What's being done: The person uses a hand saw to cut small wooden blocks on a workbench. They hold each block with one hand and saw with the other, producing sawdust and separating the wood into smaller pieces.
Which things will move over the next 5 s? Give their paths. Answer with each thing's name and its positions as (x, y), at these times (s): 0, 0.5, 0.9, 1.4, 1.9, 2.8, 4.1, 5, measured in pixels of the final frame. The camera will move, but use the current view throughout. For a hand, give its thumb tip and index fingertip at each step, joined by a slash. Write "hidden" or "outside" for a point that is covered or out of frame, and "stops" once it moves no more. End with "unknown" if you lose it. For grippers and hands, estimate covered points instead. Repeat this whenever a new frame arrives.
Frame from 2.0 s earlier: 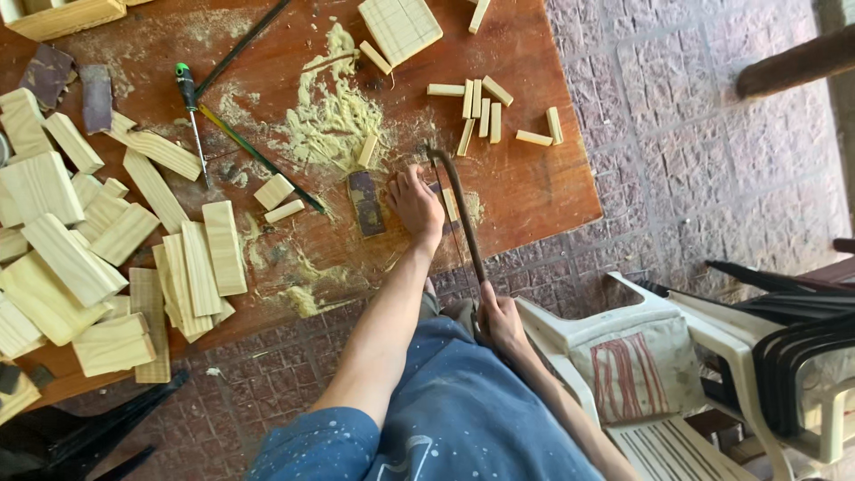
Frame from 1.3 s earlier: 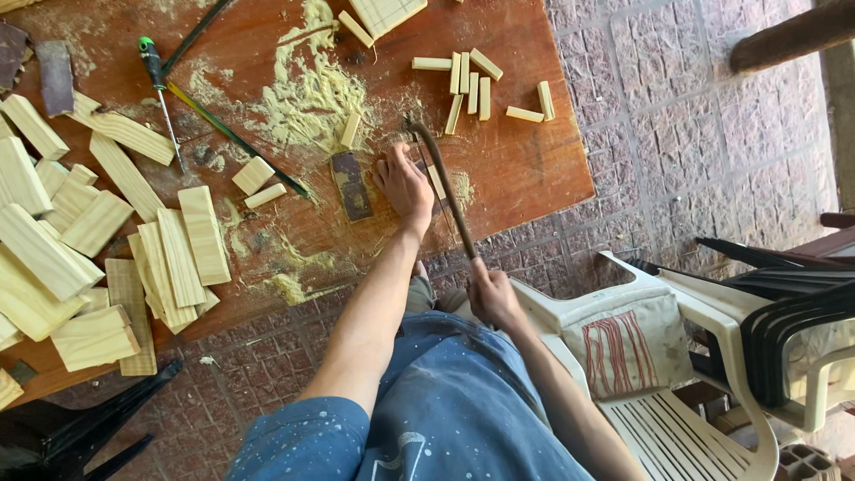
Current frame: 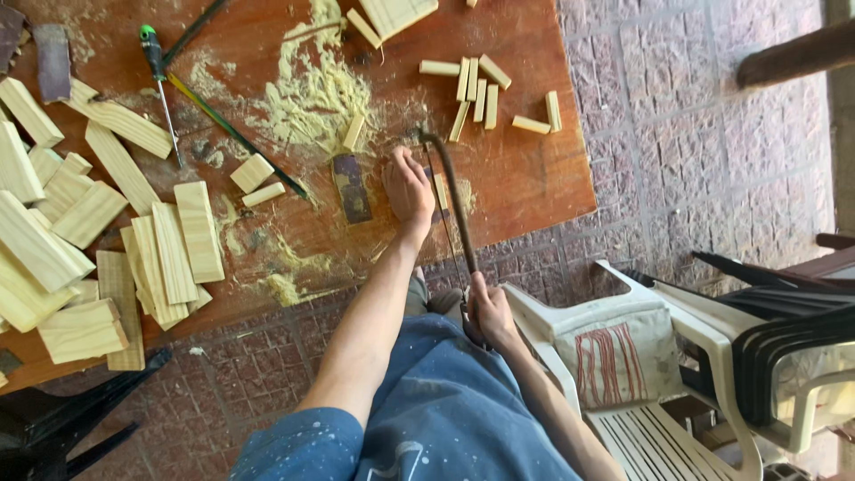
hacksaw with brown metal frame: (462, 230) (460, 210) (463, 220) (459, 196) (461, 176) (451, 185) (516, 230) (555, 226)
left hand: (409, 160)/(412, 157) (408, 155)/(412, 152) (412, 154)/(414, 151) (409, 156)/(413, 153) (408, 154)/(412, 152) (409, 151)/(414, 150) (436, 195)/(431, 181) (438, 211)/(437, 201)
right hand: (475, 272)/(466, 316) (468, 247)/(461, 292) (474, 261)/(464, 308) (469, 234)/(461, 282) (472, 212)/(460, 261) (463, 226)/(454, 273) (499, 285)/(499, 310) (506, 304)/(512, 300)

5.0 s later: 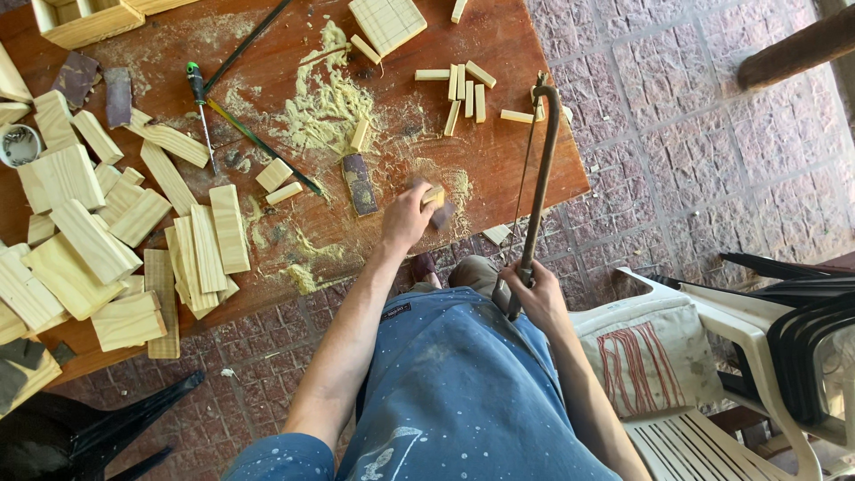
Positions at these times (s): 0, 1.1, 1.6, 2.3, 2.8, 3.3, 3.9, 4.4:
hacksaw with brown metal frame: (538, 200) (524, 245) (490, 249) (459, 224) (456, 220) (450, 218) (453, 215) (455, 212)
dark purple sandpaper piece: (440, 212) (442, 214) (438, 224) (418, 195) (418, 195) (418, 195) hidden hidden
left hand: (435, 203)/(434, 194) (448, 213)/(422, 184) (441, 233)/(420, 200) (439, 233)/(423, 204) (438, 232)/(424, 202) (437, 231)/(424, 199) (434, 223)/(423, 194) (401, 166)/(402, 164)
right hand: (499, 276)/(507, 275) (517, 304)/(530, 335) (496, 291)/(512, 326) (477, 250)/(485, 289) (471, 245)/(480, 284) (456, 261)/(471, 292) (463, 248)/(469, 281) (463, 240)/(461, 279)

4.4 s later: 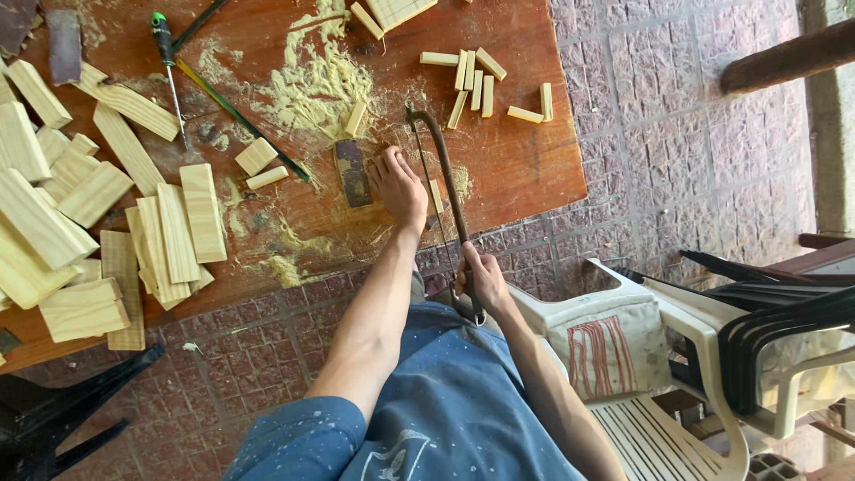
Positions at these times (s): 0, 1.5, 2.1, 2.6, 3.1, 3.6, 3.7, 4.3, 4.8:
hacksaw with brown metal frame: (456, 211) (454, 231) (454, 202) (456, 212) (449, 211) (456, 234) (460, 262) (457, 247) (462, 258)
right hand: (462, 242)/(457, 282) (464, 254)/(464, 310) (463, 227)/(456, 279) (466, 237)/(460, 280) (460, 240)/(450, 294) (465, 256)/(457, 308) (467, 290)/(462, 341) (463, 271)/(458, 321) (469, 283)/(466, 331)

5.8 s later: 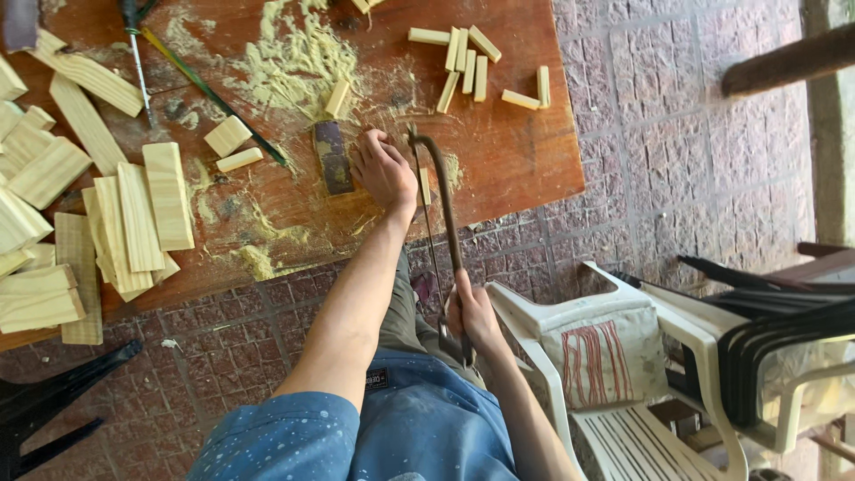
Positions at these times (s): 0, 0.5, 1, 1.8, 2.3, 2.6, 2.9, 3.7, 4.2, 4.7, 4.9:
hacksaw with brown metal frame: (453, 244) (444, 251) (452, 255) (439, 185) (443, 180) (446, 229) (454, 242) (490, 217) (484, 192) stops
left hand: (381, 144)/(383, 140) (382, 145)/(386, 140) (383, 144)/(385, 141) (381, 145)/(384, 138) (382, 146)/(385, 141) (381, 145)/(383, 138) (382, 146)/(381, 142) (420, 216)/(407, 180) stops
right hand: (460, 270)/(455, 324) (447, 282)/(440, 335) (460, 283)/(453, 333) (445, 210)/(434, 265) (448, 206)/(436, 264) (454, 256)/(445, 304) (461, 281)/(460, 321) (484, 246)/(492, 280) (482, 237)/(495, 271) (486, 207)/(484, 252) (487, 202)/(488, 249)

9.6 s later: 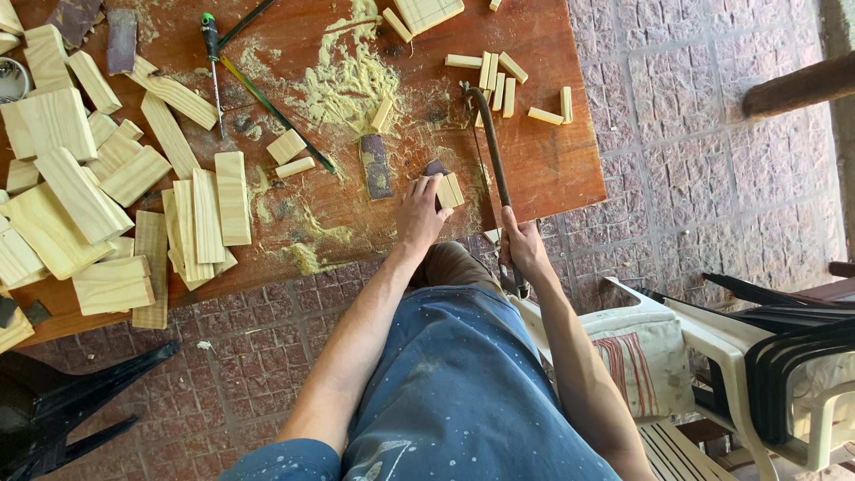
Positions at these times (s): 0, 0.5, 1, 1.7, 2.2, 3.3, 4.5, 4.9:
hacksaw with brown metal frame: (501, 187) (498, 189) (498, 189) (498, 185) (482, 199) (498, 241) (482, 223) (484, 219)
small pale wooden block: (449, 191) (449, 191) (448, 192) (452, 189) (461, 192) (466, 199) (459, 192) (458, 190)
left hand: (450, 211)/(440, 175) (449, 212)/(440, 176) (450, 212)/(440, 176) (454, 210)/(443, 175) (459, 214)/(449, 181) (462, 220)/(454, 190) (455, 211)/(447, 181) (455, 210)/(446, 178)
right hand: (503, 206)/(504, 253) (501, 208)/(502, 253) (500, 208)/(502, 251) (504, 207)/(505, 250) (490, 211)/(493, 254) (507, 259)/(511, 306) (498, 259)/(495, 279) (495, 243)/(495, 282)

